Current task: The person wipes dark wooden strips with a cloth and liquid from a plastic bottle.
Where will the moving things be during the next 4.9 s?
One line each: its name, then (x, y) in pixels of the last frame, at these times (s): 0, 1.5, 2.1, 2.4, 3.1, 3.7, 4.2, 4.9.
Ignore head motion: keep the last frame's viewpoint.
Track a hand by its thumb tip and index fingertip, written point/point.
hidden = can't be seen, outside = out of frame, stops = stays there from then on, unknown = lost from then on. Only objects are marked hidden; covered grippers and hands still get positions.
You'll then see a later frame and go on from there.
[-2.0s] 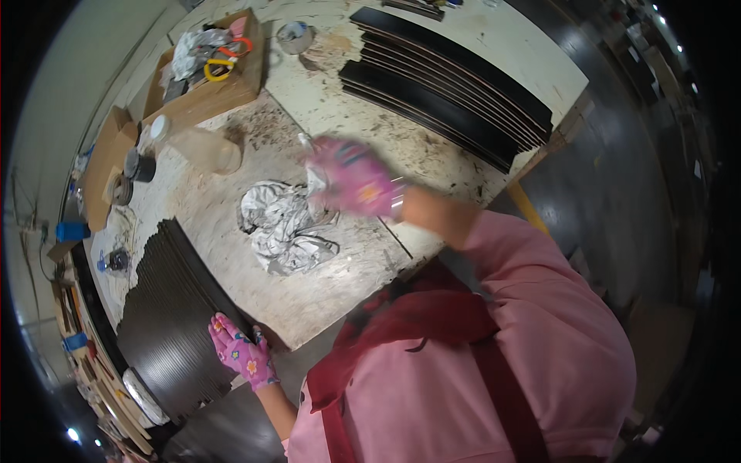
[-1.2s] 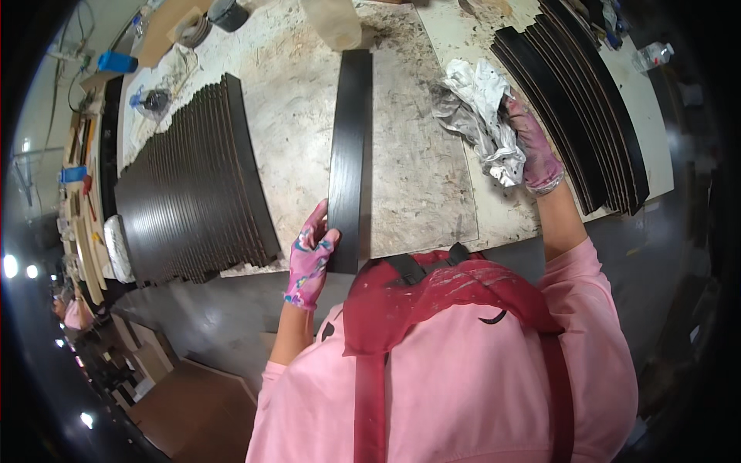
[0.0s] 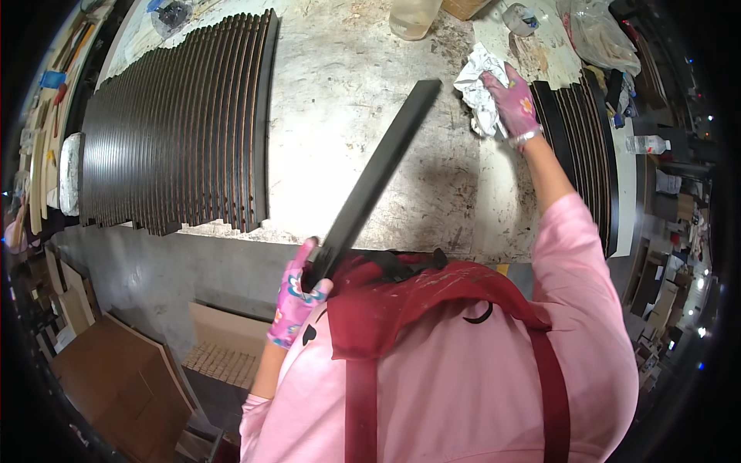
crumpled white cloth: (483, 90) (462, 159) (462, 159) (462, 159) (436, 141) (469, 144) (464, 135) outside
translucent plastic bottle with white cap: (413, 16) (413, 16) (413, 16) (413, 16) (413, 16) (413, 16) (413, 16) (363, 1)
dark wooden strip: (376, 179) (402, 183) (560, 173) (557, 155) (566, 161) stops
left hand: (330, 280)/(310, 246) (360, 291)/(373, 246) (271, 186)/(261, 144) (249, 192)/(256, 155) (248, 194)/(257, 174) (270, 112)/(263, 73) (393, 107)/(393, 83) (352, 10)/outside
right hand: (484, 73)/(497, 65) (411, 187)/(392, 164) (561, 196)/(568, 177) (546, 195)/(574, 168) (374, 172)/(382, 123) (467, 119)/(450, 111) (489, 127)/(466, 115) outside

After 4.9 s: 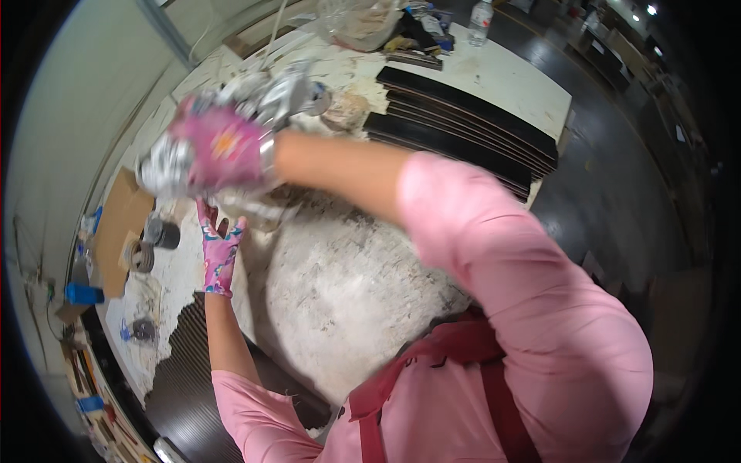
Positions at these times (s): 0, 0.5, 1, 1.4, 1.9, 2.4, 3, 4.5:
crumpled white cloth: (220, 133) (252, 200) (328, 250) (349, 257) (352, 276) (352, 274) (353, 261) (412, 184)
translucent plastic bottle with white cap: (237, 211) (245, 237) (258, 274) (251, 274) (266, 276) (252, 269) (204, 208) hidden
left hand: (239, 228)/(223, 208) (250, 231)/(232, 217) (264, 290)/(261, 233) (243, 295)/(255, 239) (263, 287)/(283, 241) (249, 281)/(264, 236) (224, 202)/(190, 199) (268, 339)/(255, 325)
right hand: (180, 191)/(180, 145) (238, 223)/(215, 176) (333, 221)/(318, 225) (359, 222)/(342, 224) (358, 239)/(337, 243) (360, 236)/(341, 241) (370, 222)/(351, 224) (432, 154)/(411, 148)

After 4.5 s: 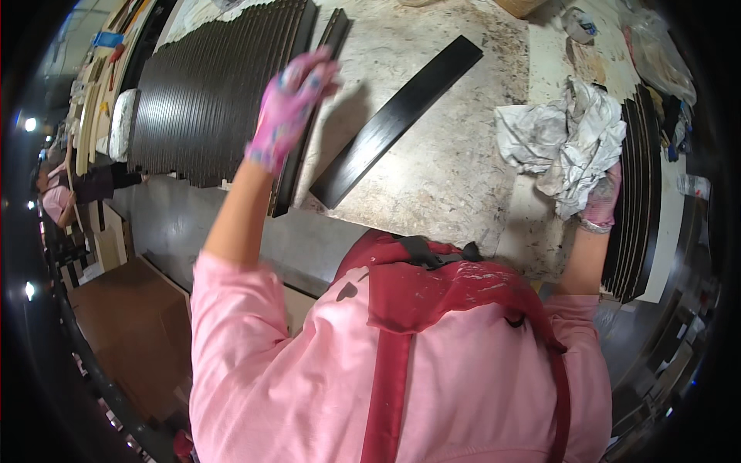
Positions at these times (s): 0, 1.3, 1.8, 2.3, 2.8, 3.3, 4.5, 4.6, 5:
crumpled white cloth: (570, 141) (422, 139) (519, 49) (460, 68) (479, 55) (401, 183) (399, 70) stops
dark wooden strip: (397, 118) (397, 120) (404, 111) (393, 146) (390, 147) (378, 138) (574, 205) (571, 221) (593, 177)
left hand: (332, 75)/(333, 57) (343, 210)/(320, 180) (349, 198)/(332, 164) (330, 223)/(364, 226) (314, 235)/(352, 225) (318, 216)/(348, 211) (552, 175)/(604, 186) (568, 186)/(604, 207) (579, 162)/(615, 159)
right hand: (600, 152)/(591, 128) (370, 161)/(356, 147) (508, 20)/(498, 4) (438, 58)/(429, 41) (470, 34)/(467, 24) (371, 174)/(339, 165) (573, 252)/(539, 231) (586, 262)/(542, 254) (597, 325)/(573, 293)

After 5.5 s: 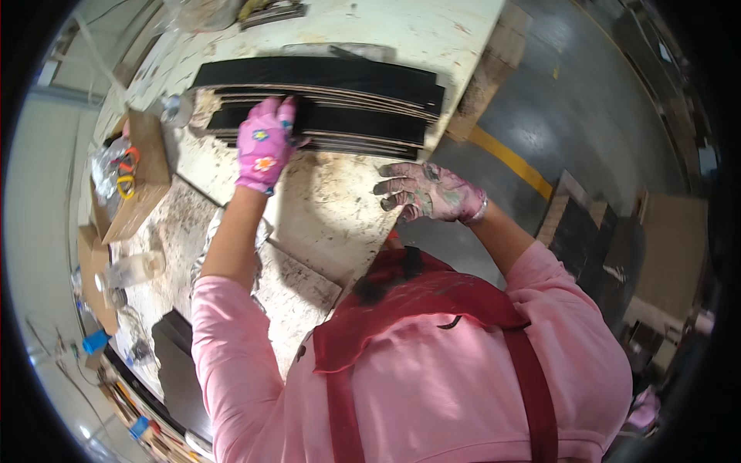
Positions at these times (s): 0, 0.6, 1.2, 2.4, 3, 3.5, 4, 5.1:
crumpled white cloth: (232, 255) (232, 255) (250, 201) (250, 236) (293, 305) (224, 212) (230, 190) (237, 161)
dark wooden strip: (318, 120) (290, 120) stops
dark wooden strip: (185, 330) (209, 362) (257, 370) (260, 348) (239, 317) (240, 310) (248, 306) (248, 298)
left hand: (301, 137)/(291, 96) (224, 360)/(197, 365) (272, 392)/(271, 385) (273, 386)/(294, 374) (253, 354)/(263, 343) (268, 351)/(240, 346) (284, 361)/(256, 360) (285, 359)/(257, 359)
right hand: (420, 163)/(381, 173) (258, 246)/(246, 229) (219, 256)/(207, 234) (218, 290)/(203, 292) (267, 356)/(250, 361) (183, 287)/(177, 274) (201, 241)/(188, 234) (202, 222)/(198, 210)

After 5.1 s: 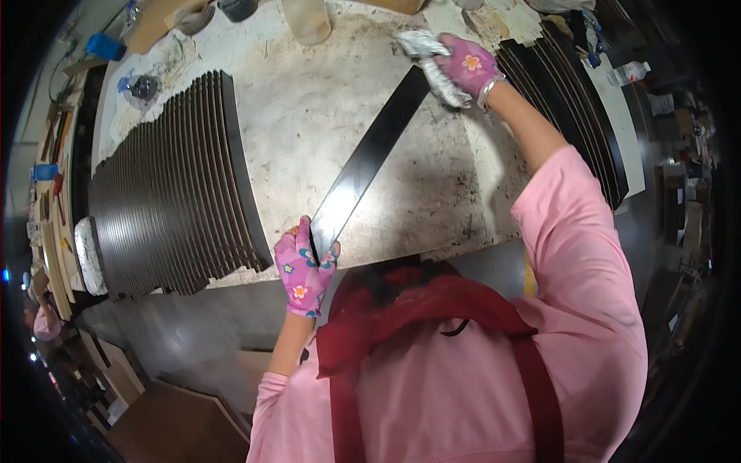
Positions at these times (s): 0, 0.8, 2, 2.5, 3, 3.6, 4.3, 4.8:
crumpled white cloth: (437, 67) (386, 124) (456, 132) (436, 150) (425, 178) (497, 124) (396, 133) (437, 68)
translucent plastic bottle with white cap: (307, 19) (307, 19) (376, 37) (341, 79) (360, 103) (297, 23) stops
dark wooden strip: (368, 159) (359, 174) (363, 166) (363, 166) (363, 166) (363, 166) (361, 174) (370, 154)
left hand: (334, 246)/(305, 218) (333, 252)/(303, 228) (353, 60)/(341, 18) (309, 100)/(360, 59) (337, 108)/(375, 71) (309, 63)/(270, 39) (324, 252)/(306, 217) (331, 243)/(307, 210)
right hand: (429, 67)/(430, 56) (390, 108)/(390, 93) (480, 127)/(464, 116) (453, 136)/(441, 131) (457, 154)/(441, 146) (516, 110)/(505, 98) (386, 121)/(379, 113) (445, 61)/(443, 51)

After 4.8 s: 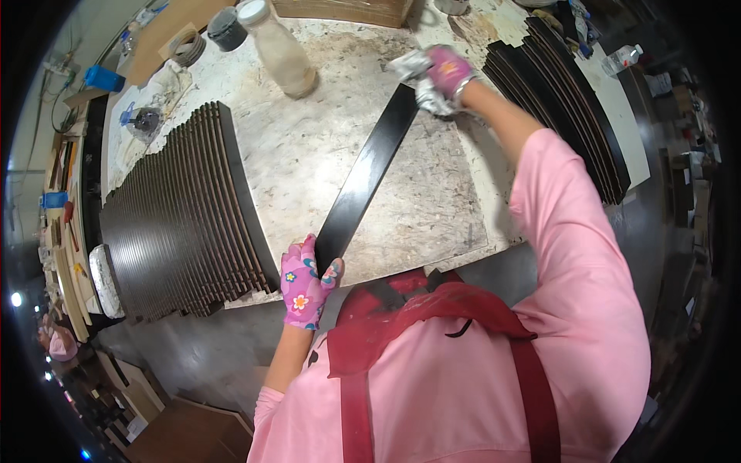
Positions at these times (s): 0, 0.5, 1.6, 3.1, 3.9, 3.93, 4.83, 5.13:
crumpled white cloth: (424, 81) (365, 217) (404, 97) (412, 98) (393, 151) (386, 151) (414, 168) (418, 179)
dark wooden strip: (366, 174) (362, 183) (346, 201) (559, 121) stops
dark wooden strip: (245, 197) (245, 197) (245, 197) (245, 197) (233, 202) (230, 207) (306, 205) (360, 172)
left hand: (334, 264)/(309, 234) (328, 275)/(304, 253) (298, 288)/(333, 291) (252, 242)/(239, 214) (217, 142)/(208, 120) (217, 146)/(211, 124) (292, 177)/(269, 127) (342, 145)/(348, 109)
right hand: (431, 73)/(427, 62) (338, 234)/(328, 221) (398, 88)/(396, 73) (389, 120)/(408, 74) (365, 181)/(363, 145) (364, 179)/(360, 145) (416, 185)/(423, 155) (398, 205)/(395, 166)

